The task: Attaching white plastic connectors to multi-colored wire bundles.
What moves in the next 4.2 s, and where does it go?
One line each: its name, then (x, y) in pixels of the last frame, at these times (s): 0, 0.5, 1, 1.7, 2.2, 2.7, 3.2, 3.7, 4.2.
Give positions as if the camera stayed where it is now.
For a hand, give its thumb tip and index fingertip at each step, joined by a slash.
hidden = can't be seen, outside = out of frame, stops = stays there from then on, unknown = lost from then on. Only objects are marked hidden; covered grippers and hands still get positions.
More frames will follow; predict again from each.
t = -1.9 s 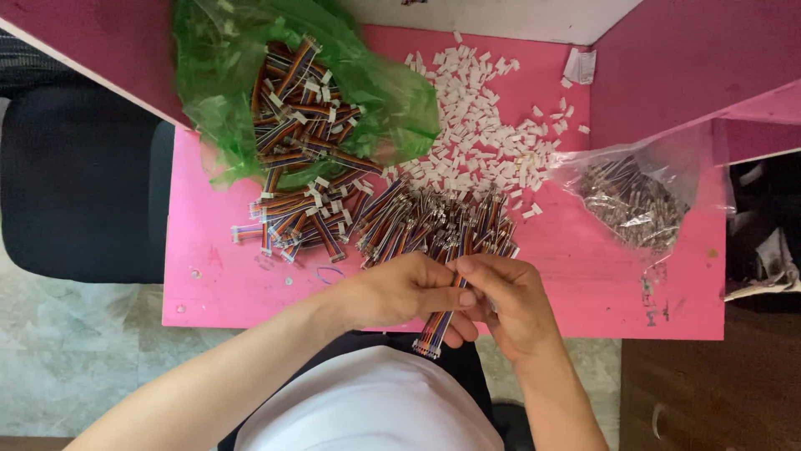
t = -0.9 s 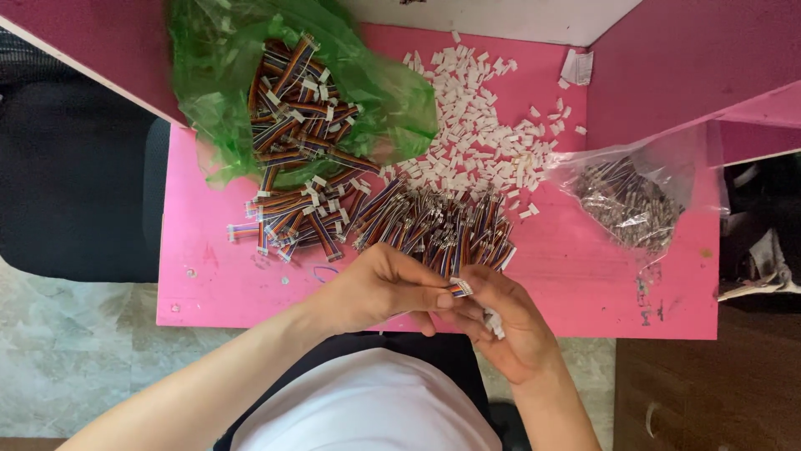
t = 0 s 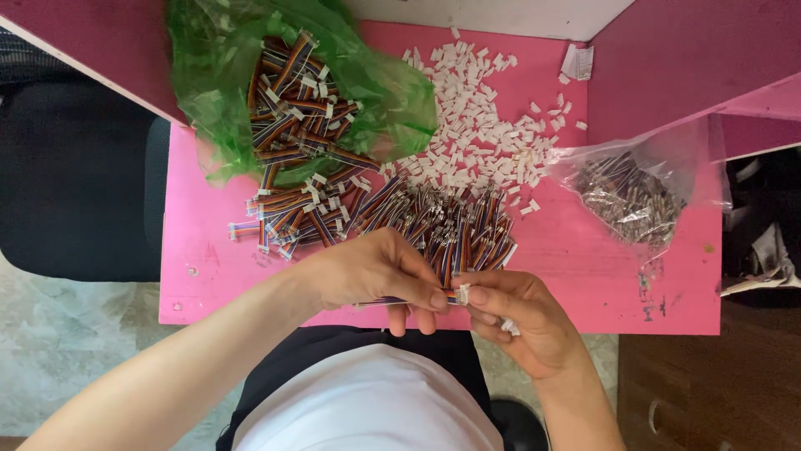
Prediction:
multi-colored ribbon wire: (411, 299) (416, 296) (410, 297) (398, 297) (400, 300) (409, 278) (407, 279) (405, 276) (309, 222)
white plastic connector: (463, 294) (462, 290) (456, 297) (445, 292) (443, 297) (445, 280) (437, 283) (433, 281) hidden
handful of white connectors: (509, 327) (511, 323) (503, 306) (493, 298) (486, 298) (486, 287) (479, 290) (473, 292) (489, 293)
left hand: (437, 304)/(438, 312) (441, 304)/(438, 312) (437, 304)/(433, 314) (427, 294)/(421, 305) (429, 300)/(424, 309) (431, 285)/(428, 300) (422, 290)/(419, 300) (413, 289)/(410, 293) (371, 244)/(360, 226)
right hand: (479, 295)/(460, 285) (479, 291)/(463, 281) (471, 299)/(460, 289) (454, 297)/(450, 288) (455, 300)/(451, 293) (453, 285)/(448, 278) (444, 291)/(440, 283) (438, 288)/(434, 278) (483, 254)/(464, 266)

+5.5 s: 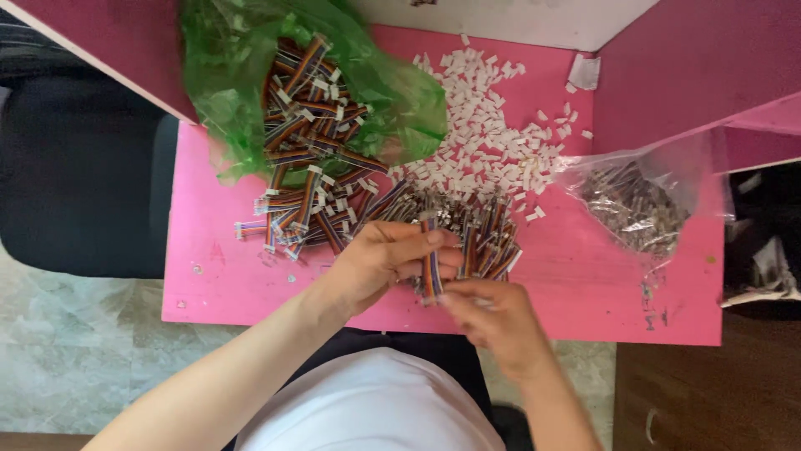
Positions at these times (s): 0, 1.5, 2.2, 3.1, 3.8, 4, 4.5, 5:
multi-colored ribbon wire: (431, 261) (422, 298) (401, 300) stops
handful of white connectors: (483, 303) (495, 309) (504, 322) stops
left hand: (431, 240)/(448, 248) (449, 307)/(453, 322) (437, 299)/(433, 314) stops
right hand: (451, 294)/(442, 290) (467, 291)/(447, 272) (472, 291)/(454, 281) (473, 294)/(458, 282) stops

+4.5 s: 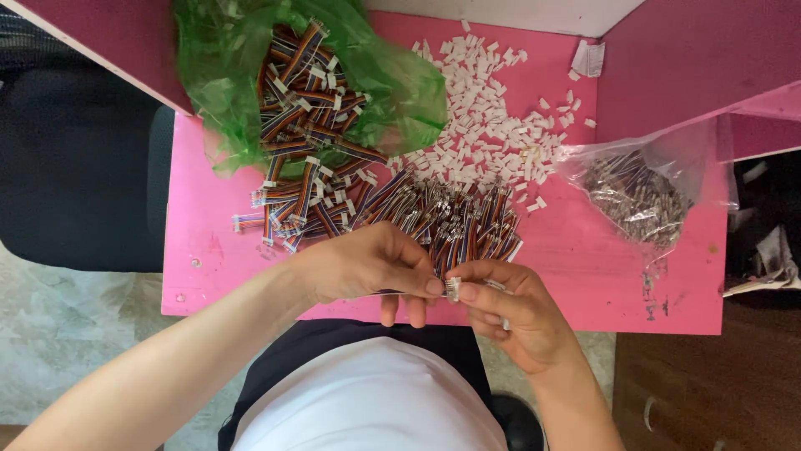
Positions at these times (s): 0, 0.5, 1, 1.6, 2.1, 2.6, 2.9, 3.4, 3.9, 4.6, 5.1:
multi-colored ribbon wire: (399, 293) (401, 297) (398, 296) (407, 288) (436, 283) (438, 282) (438, 283) (405, 297) (398, 296) (406, 273) (405, 267)
white plastic connector: (454, 288) (458, 289) (455, 289) (470, 284) (473, 288) (467, 281) (464, 277) (459, 271) (458, 285) (450, 271) (444, 269)
handful of white connectors: (504, 318) (506, 321) (502, 308) (506, 320) (499, 320) (495, 320) (496, 322) (503, 322) (506, 323) (495, 287) (482, 288)
left hand: (437, 291)/(428, 305) (439, 293)/(432, 306) (436, 294)/(428, 306) (440, 283)/(440, 299) (448, 278)/(455, 281) (451, 276)/(460, 281) (450, 276)/(458, 278) (440, 282)/(451, 291) (436, 290)/(437, 304) (444, 282)/(428, 293) (426, 276)/(420, 281)
right hand: (469, 292)/(457, 280) (473, 290)/(459, 281) (470, 293)/(459, 281) (483, 280)/(464, 271) (479, 270)/(470, 273) (477, 273)/(472, 264) (478, 271)/(471, 262) (479, 282)/(465, 252) (475, 291)/(462, 271) (456, 282)/(455, 267) (450, 280)/(447, 264)

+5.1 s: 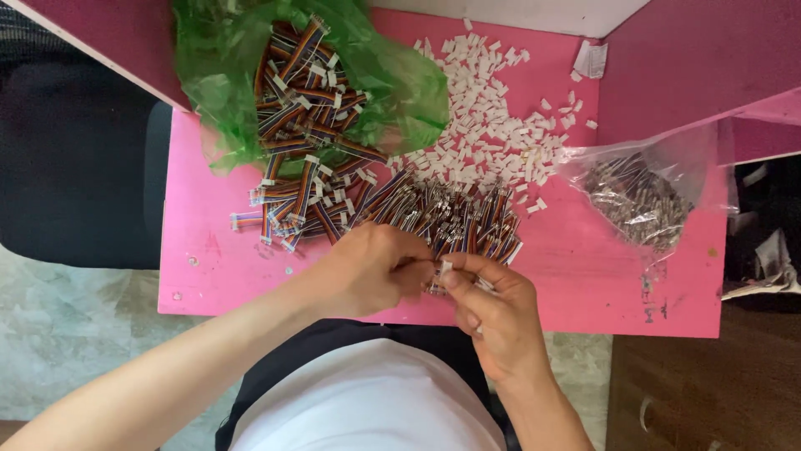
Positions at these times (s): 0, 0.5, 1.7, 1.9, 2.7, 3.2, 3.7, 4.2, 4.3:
multi-colored ribbon wire: (407, 266) (405, 264) (404, 253) (340, 211) hidden hidden hidden hidden hidden
white plastic connector: (446, 268) (442, 266) (440, 252) (367, 213) hidden hidden hidden hidden hidden
handful of white connectors: (484, 287) (481, 284) (475, 291) (471, 311) hidden hidden hidden (482, 55) (491, 29)
green plastic bag of wires: (307, 80) (307, 80) (307, 80) (307, 80) (307, 80) (300, 79) (293, 51) (265, 70) (267, 62)
bunch of wires with white connectors: (305, 209) (305, 209) (305, 209) (305, 209) (322, 189) (319, 185) (313, 196) stops
left hand: (428, 275)/(422, 280) (420, 273)/(414, 283) (421, 271)/(427, 254) (357, 229)/(359, 220) (329, 234)/(298, 165) (319, 223)/(303, 160) (310, 74)/(315, 11) (132, 96)/(126, 102) (71, 36)/(59, 20)
right hand: (452, 278)/(449, 263) (443, 276)/(440, 261) (443, 265)/(437, 252) (453, 260)/(442, 255) (442, 198)/(431, 194) (429, 101)/(425, 114) (422, 59)/(423, 94) outside outside

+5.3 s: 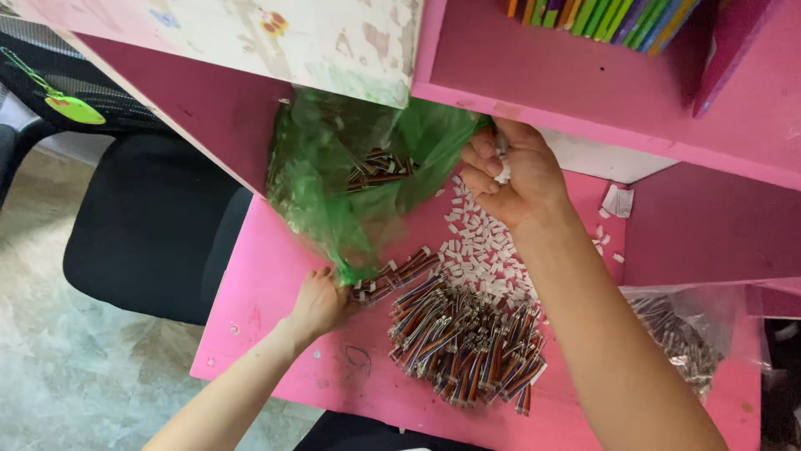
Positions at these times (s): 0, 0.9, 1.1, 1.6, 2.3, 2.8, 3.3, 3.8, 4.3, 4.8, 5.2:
handful of white connectors: (502, 165) (499, 176) (503, 189) (493, 214) (547, 216) (594, 322) hidden hidden hidden hidden hidden
green plastic bag of wires: (360, 173) (357, 178) (361, 176) (374, 159) (397, 161) (363, 162) stops
bunch of wires with white connectors: (382, 279) (385, 270) (418, 313) (375, 141) hidden hidden hidden hidden hidden hidden hidden
pile of wires with bare terminals: (466, 343) (466, 343) (466, 343) (466, 343) (466, 343) (466, 343) (466, 343) (466, 343) (460, 326) (488, 322) (494, 329)
left hand: (353, 305)/(345, 281) (381, 291)/(393, 263) (397, 324)/(412, 292) (388, 144)/(380, 148) (376, 248)/(375, 241) (428, 243)/(424, 231) (459, 263)/(446, 238) (465, 317)/(441, 281) (413, 332)/(375, 278) (447, 340)/(425, 281) (440, 326)/(436, 303)
right hand: (501, 102)/(481, 113) (498, 113)/(482, 123) (499, 126)/(482, 133) (478, 153)/(477, 181) (549, 156)/(525, 165) (612, 286)/(580, 281) (540, 291)/(528, 292) (525, 282)/(518, 286) (455, 352)/(452, 361) (447, 339)/(448, 359) (469, 335)/(461, 350)

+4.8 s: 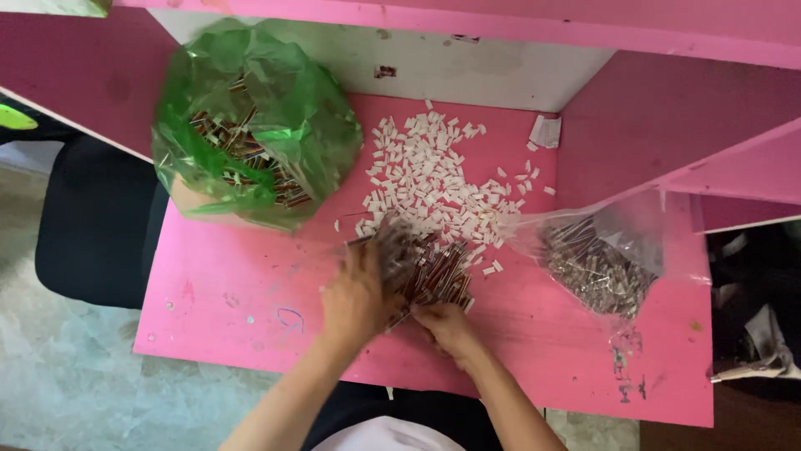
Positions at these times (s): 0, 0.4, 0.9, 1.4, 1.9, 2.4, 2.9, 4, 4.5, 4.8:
handful of white connectors: hidden hidden hidden hidden hidden hidden (464, 305) (459, 330) (461, 335) (463, 322)
pile of wires with bare terminals: (413, 276) (402, 278) (392, 285) (380, 282) (365, 276) stops
multi-colored ribbon wire: hidden hidden hidden (413, 246) (409, 246) (409, 260) (404, 300) (387, 321) (384, 305) (395, 299)
white plastic connector: hidden hidden hidden hidden hidden hidden hidden (428, 318) (428, 298) (442, 293)
left hand: (398, 303)/(369, 246) (381, 289)/(378, 266) (406, 232)/(391, 239) (407, 229)/(391, 237) (395, 230)/(393, 240) (407, 274)/(423, 276) (413, 316)/(417, 329) (404, 327)/(420, 333) (404, 310)/(416, 318) (414, 302)/(430, 310)
right hand: (415, 306)/(419, 326) (434, 299)/(430, 315) (437, 276)/(428, 289) (425, 252)/(416, 257) (430, 253)/(419, 257) (407, 300)/(406, 315) (422, 298)/(416, 290) (448, 305)/(429, 293) (439, 317)/(427, 296) (443, 291)/(427, 267)

